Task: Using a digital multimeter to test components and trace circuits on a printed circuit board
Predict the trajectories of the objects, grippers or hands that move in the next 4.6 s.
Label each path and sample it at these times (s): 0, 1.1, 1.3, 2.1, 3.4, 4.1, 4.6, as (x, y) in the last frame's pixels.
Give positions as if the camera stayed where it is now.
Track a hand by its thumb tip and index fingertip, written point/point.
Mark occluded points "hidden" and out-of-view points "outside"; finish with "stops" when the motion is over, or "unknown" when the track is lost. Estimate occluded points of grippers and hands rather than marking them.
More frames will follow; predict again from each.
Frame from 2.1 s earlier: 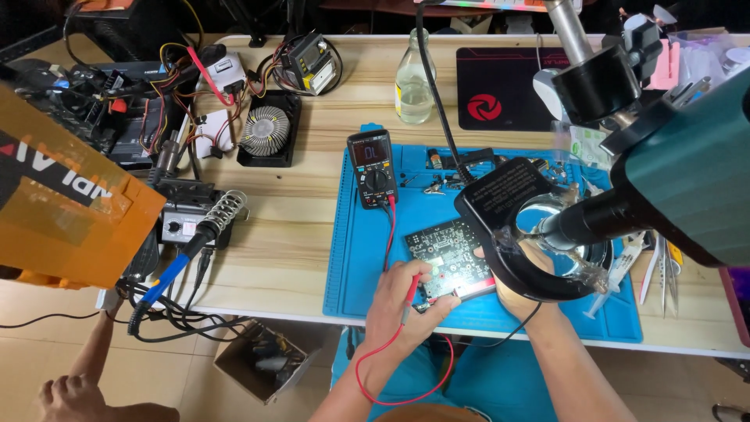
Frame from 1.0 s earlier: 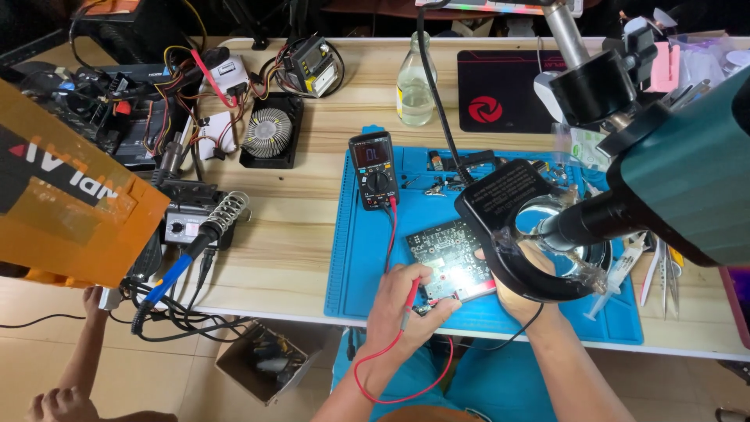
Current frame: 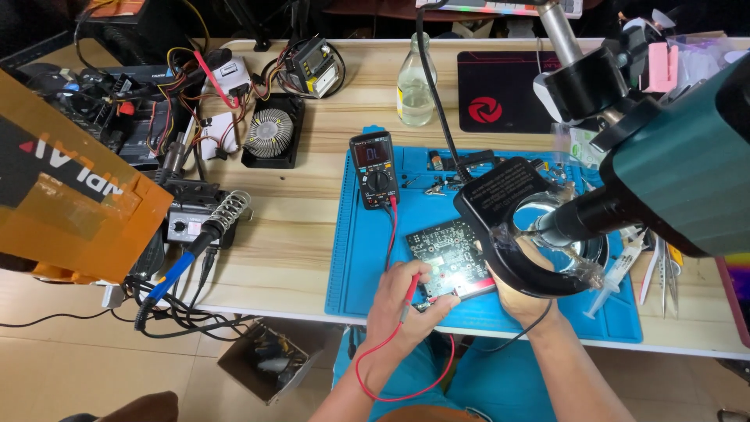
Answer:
red multimeter probe: (410, 293) (412, 288) (410, 283) (438, 286) (446, 282) stops
left hand: (453, 303)/(429, 273) (441, 289)/(429, 266) (424, 281)/(425, 264) (453, 284)/(455, 273) (455, 282)/(459, 277) (451, 282)/(457, 268) (451, 281)/(456, 267)

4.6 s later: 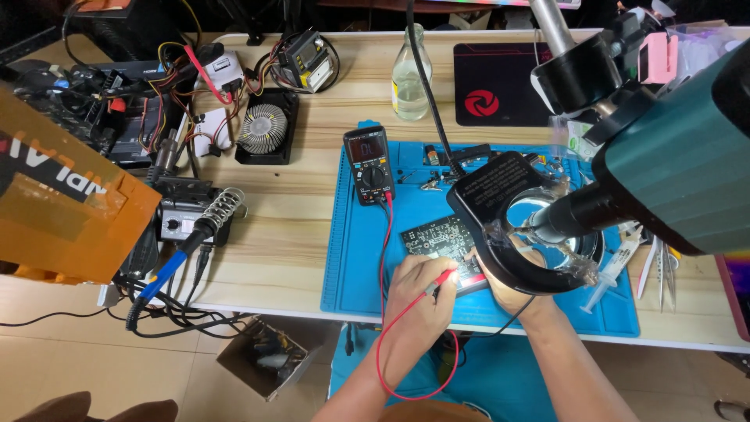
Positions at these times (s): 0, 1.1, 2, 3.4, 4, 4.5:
right hand: (481, 247)/(482, 240) (481, 248)/(482, 243) (472, 243)/(477, 240) (472, 245)/(476, 246) (482, 246)/(477, 256) (483, 249)/(481, 264)

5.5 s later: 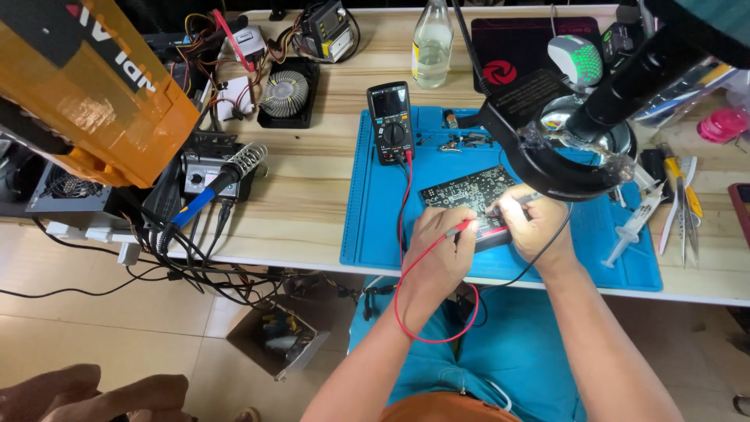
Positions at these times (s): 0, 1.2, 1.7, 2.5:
red multimeter probe: (461, 226) (421, 223) stops
left hand: (473, 226)/(473, 218) (458, 229)/(430, 207) (461, 238)/(430, 206) (465, 241)/(431, 207)

